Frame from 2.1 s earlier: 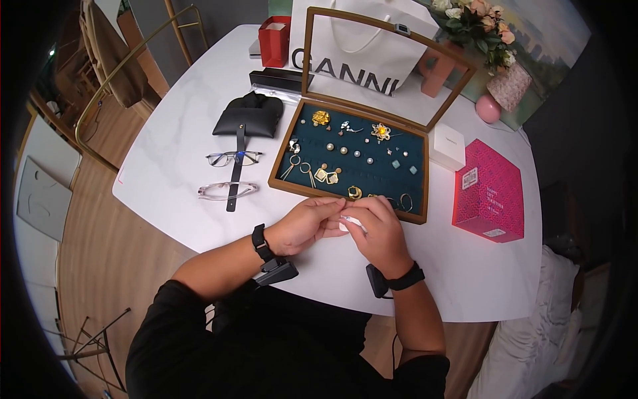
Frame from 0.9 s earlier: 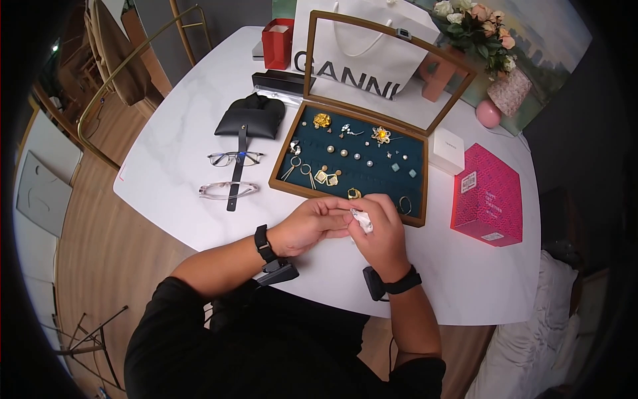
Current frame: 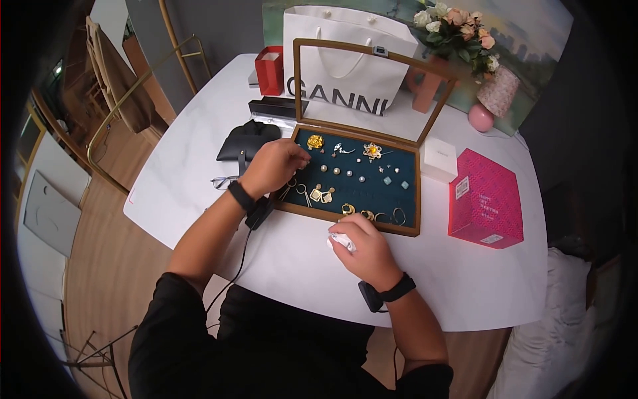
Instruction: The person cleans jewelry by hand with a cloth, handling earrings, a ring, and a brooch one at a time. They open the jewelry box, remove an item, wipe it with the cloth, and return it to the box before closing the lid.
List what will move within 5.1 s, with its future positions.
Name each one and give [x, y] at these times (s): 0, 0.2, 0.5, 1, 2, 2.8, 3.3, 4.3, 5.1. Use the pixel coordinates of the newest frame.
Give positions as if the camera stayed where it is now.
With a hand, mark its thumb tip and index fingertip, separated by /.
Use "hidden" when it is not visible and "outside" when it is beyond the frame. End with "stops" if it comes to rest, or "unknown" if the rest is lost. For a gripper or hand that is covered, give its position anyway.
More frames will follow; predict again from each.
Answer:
white cleaning cloth: [341, 241] [345, 240] [344, 239] [345, 239] [350, 235] [350, 232] [347, 235] [346, 235] [353, 231]
left hand: [301, 162]/[306, 157] [307, 161]/[311, 158] [308, 166]/[311, 161] [293, 169]/[299, 157] [320, 201]/[316, 196] [334, 236]/[335, 229] [332, 230]/[332, 222] [333, 229]/[337, 224] [336, 231]/[340, 226]
right hand: [336, 241]/[335, 231] [339, 240]/[338, 230] [339, 241]/[339, 230] [339, 241]/[339, 229] [339, 235]/[345, 223] [342, 230]/[344, 217] [343, 229]/[341, 215] [339, 230]/[347, 205] [344, 226]/[355, 213]

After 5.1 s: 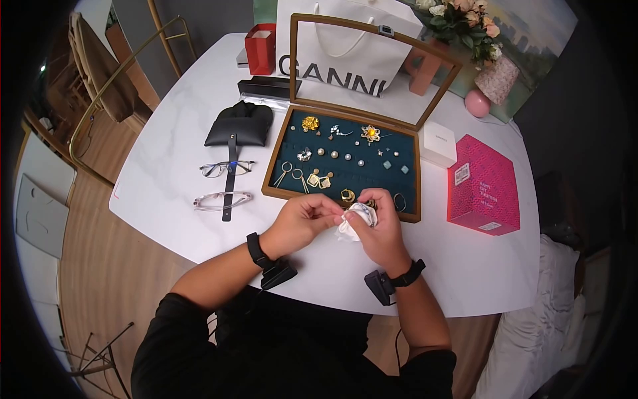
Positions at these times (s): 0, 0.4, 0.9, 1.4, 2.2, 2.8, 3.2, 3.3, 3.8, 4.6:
large silver earring: hidden hidden [342, 215] [343, 217] [345, 213] [339, 208] [294, 154] [291, 153] stops
left hand: [338, 220]/[342, 215] [336, 220]/[339, 215] [333, 217]/[337, 212] [336, 221]/[340, 214] [338, 215]/[341, 208] [329, 211]/[330, 204] [289, 151]/[290, 146] [288, 146]/[288, 141] [283, 143]/[287, 144] [285, 149]/[286, 144]

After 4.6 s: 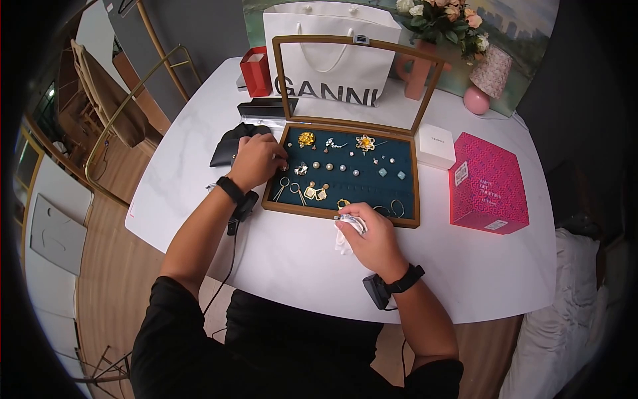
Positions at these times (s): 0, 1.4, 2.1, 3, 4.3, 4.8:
small stud earring: [290, 145] [291, 142] hidden hidden [342, 229] [343, 229]
left hand: [282, 165]/[283, 160] [289, 142]/[288, 142] [338, 230]/[347, 223] [337, 223]/[349, 221] [339, 232]/[338, 228] [338, 232]/[333, 223]

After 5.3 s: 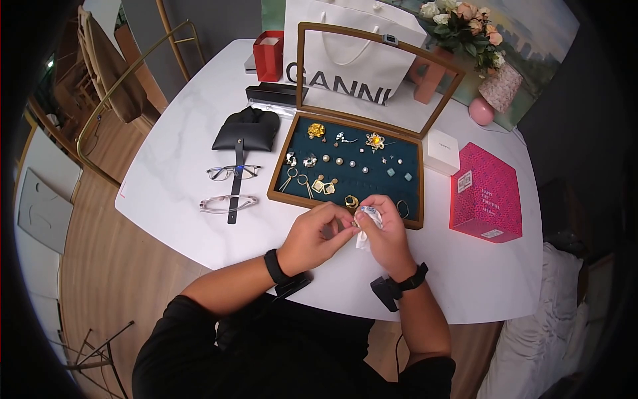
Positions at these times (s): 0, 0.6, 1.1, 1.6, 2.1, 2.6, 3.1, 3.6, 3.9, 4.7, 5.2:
white cleaning cloth: [368, 223] [367, 224] [364, 227] [358, 230] [351, 235] stops
small stud earring: [357, 227] [356, 225] [350, 223] [318, 156] [306, 134] [303, 135] [303, 135] [302, 133] [302, 132] hidden hidden
left hand: [352, 232]/[348, 222] [351, 229]/[349, 222] [342, 226]/[344, 221] [308, 153]/[306, 150] [303, 134]/[301, 127] [300, 134]/[297, 130] [301, 135]/[299, 132] [299, 132]/[298, 132] [299, 131]/[296, 132] [295, 126]/[301, 128] [302, 133]/[304, 129]
right hand: [358, 214]/[361, 204] [357, 216]/[359, 204] [353, 221]/[356, 208] [348, 224]/[348, 215] [339, 234]/[339, 225] stops

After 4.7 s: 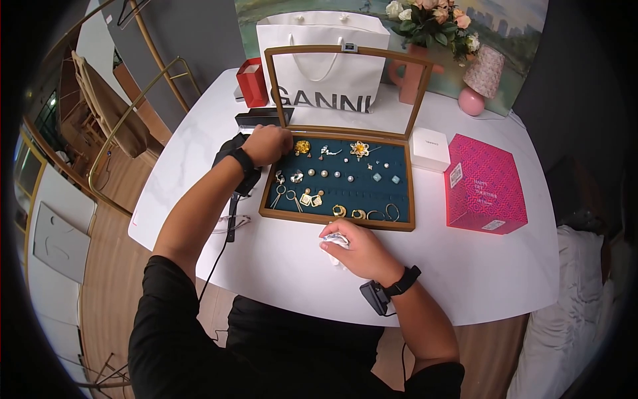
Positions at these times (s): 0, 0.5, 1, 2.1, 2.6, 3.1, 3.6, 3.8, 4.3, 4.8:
white cleaning cloth: [335, 244] [335, 244] [335, 244] [346, 233] [344, 237] [349, 232] [347, 234] [345, 232] [347, 229] [343, 233]
small dark earring: [297, 154] [297, 154] [299, 155] [335, 229] [336, 229] [338, 233] [337, 232] [336, 228] [340, 231] [332, 224]
left hand: [280, 146]/[286, 147] [288, 152]/[290, 147] [296, 154]/[291, 153] [328, 232]/[334, 223] [330, 233]/[333, 231] [332, 235]/[333, 233] [334, 235]/[335, 233] [329, 230]/[330, 228] [333, 235]/[334, 231] [328, 227]/[328, 224]
right hand: [323, 247]/[325, 236] [324, 247]/[325, 237] [324, 247]/[324, 237] [332, 234]/[333, 218] [335, 236]/[335, 218] [338, 227]/[342, 212] [333, 237]/[334, 225] [334, 237]/[334, 223] [339, 225]/[348, 209] [333, 231]/[339, 221]

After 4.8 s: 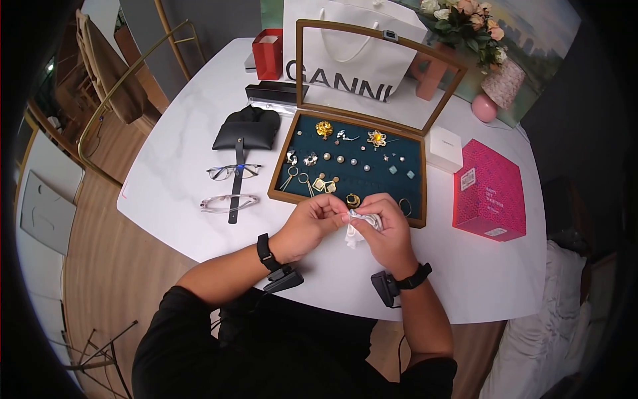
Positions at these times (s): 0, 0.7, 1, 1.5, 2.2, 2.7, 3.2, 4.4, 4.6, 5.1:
small dark earring: [350, 214] [349, 209] [351, 210] [350, 212] [332, 195] [317, 131] [316, 130] hidden hidden hidden
left hand: [346, 218]/[346, 215] [342, 209]/[343, 207] [344, 211]/[351, 206] [344, 214]/[349, 210] [325, 193]/[329, 190] [311, 132]/[311, 129] [313, 128]/[311, 125] [305, 134]/[309, 134] [304, 133]/[308, 135] [324, 138]/[322, 136]
right hand: [352, 222]/[360, 213] [351, 222]/[361, 214] [346, 228]/[353, 220] [353, 221]/[360, 215] [344, 236]/[351, 228] stops

